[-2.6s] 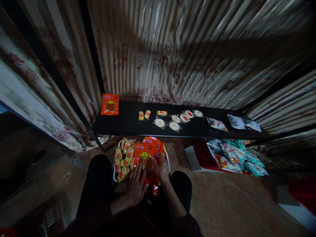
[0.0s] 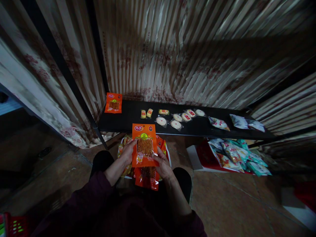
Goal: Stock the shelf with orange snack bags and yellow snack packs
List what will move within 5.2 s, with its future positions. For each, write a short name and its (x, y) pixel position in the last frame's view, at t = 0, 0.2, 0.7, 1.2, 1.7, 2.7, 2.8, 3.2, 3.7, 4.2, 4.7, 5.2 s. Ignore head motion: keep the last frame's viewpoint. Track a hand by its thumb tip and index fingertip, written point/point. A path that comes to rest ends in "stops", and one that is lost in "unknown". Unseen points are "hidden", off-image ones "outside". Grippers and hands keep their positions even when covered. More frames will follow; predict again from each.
orange snack bag: (145, 145) (144, 144) (146, 143) (146, 143) (145, 143) (143, 135) (141, 135) (138, 137) (137, 141) (137, 143) (139, 142) (144, 138)
left hand: (140, 140)/(139, 140) (139, 139)/(138, 138) (139, 145)/(140, 140) (139, 144)/(139, 141) (139, 144)/(138, 141) (141, 142)/(139, 135) (139, 140)/(139, 134) (138, 142)/(141, 142) (133, 139)/(140, 140) (133, 140)/(141, 141) (134, 138)/(145, 140) (141, 142)/(143, 136)
right hand: (152, 154)/(153, 147) (152, 156)/(153, 146) (152, 155)/(153, 145) (152, 155)/(153, 146) (151, 155)/(152, 145) (148, 150)/(148, 139) (146, 152)/(146, 138) (136, 155)/(135, 141) (140, 153)/(139, 142) (141, 153)/(142, 142) (132, 158)/(142, 142) (143, 151)/(142, 140)

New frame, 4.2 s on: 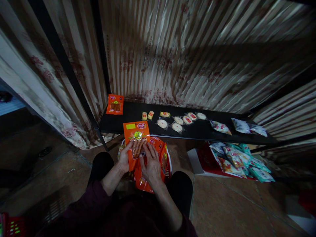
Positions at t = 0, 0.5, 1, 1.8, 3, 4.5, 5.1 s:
orange snack bag: (138, 145) (140, 144) (145, 141) (142, 133) (127, 119) (117, 105) (116, 104)
left hand: (134, 142)/(142, 143) (135, 140)/(146, 142) (142, 144)/(144, 138) (136, 139)/(131, 131) (123, 122)/(119, 118) (112, 113)/(112, 109) (110, 114)/(111, 109)
right hand: (142, 155)/(143, 144) (133, 160)/(143, 144) (144, 153)/(143, 142) (147, 141)/(144, 139) (131, 121)/(131, 121) (122, 109)/(122, 108) (121, 108)/(120, 107)

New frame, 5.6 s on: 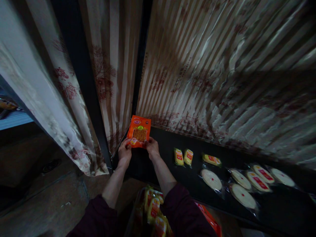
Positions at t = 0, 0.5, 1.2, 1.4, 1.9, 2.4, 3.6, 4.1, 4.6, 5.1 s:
left hand: (129, 146)/(132, 139) (127, 146)/(131, 139) (128, 147)/(132, 141) (129, 147)/(132, 142) (131, 148)/(134, 143) (134, 149)/(136, 143) outside outside outside outside
right hand: (145, 140)/(144, 138) (145, 141)/(144, 140) (144, 141)/(147, 137) (144, 141)/(148, 137) (143, 142)/(145, 134) (137, 140)/(138, 134) outside/(182, 222) outside outside outside

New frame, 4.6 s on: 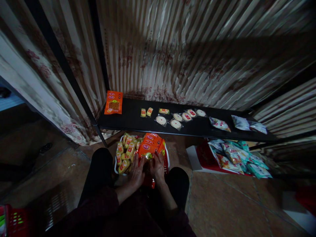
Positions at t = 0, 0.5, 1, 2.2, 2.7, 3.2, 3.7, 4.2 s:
orange snack bag: (148, 168) (147, 167) (147, 167) (147, 168) (143, 165) (141, 157) (138, 152) (137, 145)
left hand: (140, 174)/(144, 158) (141, 164)/(141, 152) (138, 171)/(139, 162) (140, 162)/(143, 162) (135, 157)/(138, 158) (135, 150)/(134, 152) (131, 144)/(130, 146) (130, 139)/(128, 140)
right hand: (152, 160)/(152, 154) (152, 160)/(151, 154) (151, 161)/(150, 154) (151, 159)/(151, 154) (151, 158)/(152, 153) (152, 155)/(152, 153) (147, 152)/(147, 150) (143, 155)/(144, 147)

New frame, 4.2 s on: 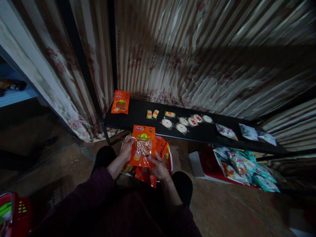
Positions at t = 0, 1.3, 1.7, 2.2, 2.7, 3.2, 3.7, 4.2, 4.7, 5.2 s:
orange snack bag: (143, 146) (139, 135) (137, 138) (137, 139) (140, 135) (145, 136) (144, 136) (142, 136) (136, 129) (132, 120)
left hand: (136, 139)/(134, 140) (141, 143)/(138, 136) (135, 140)/(136, 138) (133, 141)/(136, 140) (137, 143)/(137, 137) (140, 144)/(141, 138) (137, 142)/(135, 135) (134, 141)/(133, 135) (130, 133)/(128, 129) (125, 124)/(124, 120)
right hand: (149, 157)/(150, 149) (136, 153)/(138, 139) (142, 147)/(141, 139) (144, 148)/(144, 139) (136, 150)/(141, 139) (145, 146)/(143, 141) (149, 144)/(148, 143) (146, 143)/(147, 143) (139, 137)/(140, 135) (134, 126)/(135, 124)

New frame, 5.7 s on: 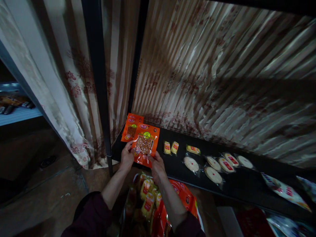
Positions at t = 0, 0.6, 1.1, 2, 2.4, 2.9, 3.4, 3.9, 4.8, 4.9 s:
orange snack bag: (145, 144) (135, 131) (133, 129) (133, 130) (132, 130) (132, 130) (132, 130) (133, 131) (134, 135) (134, 135)
left hand: (136, 148)/(135, 141) (129, 138)/(127, 131) (128, 139)/(128, 134) (127, 140)/(128, 136) (130, 143)/(131, 136) (130, 144)/(130, 138) (132, 145)/(132, 138) (134, 149)/(132, 142) (148, 201)/(150, 184) (152, 212)/(154, 192)
right hand: (147, 154)/(148, 150) (139, 138)/(141, 133) (139, 135)/(140, 130) (138, 137)/(141, 131) (136, 136)/(138, 131) (135, 138)/(136, 132) (136, 141)/(136, 135) (137, 150)/(135, 142) (152, 198)/(147, 183) (157, 206)/(151, 190)

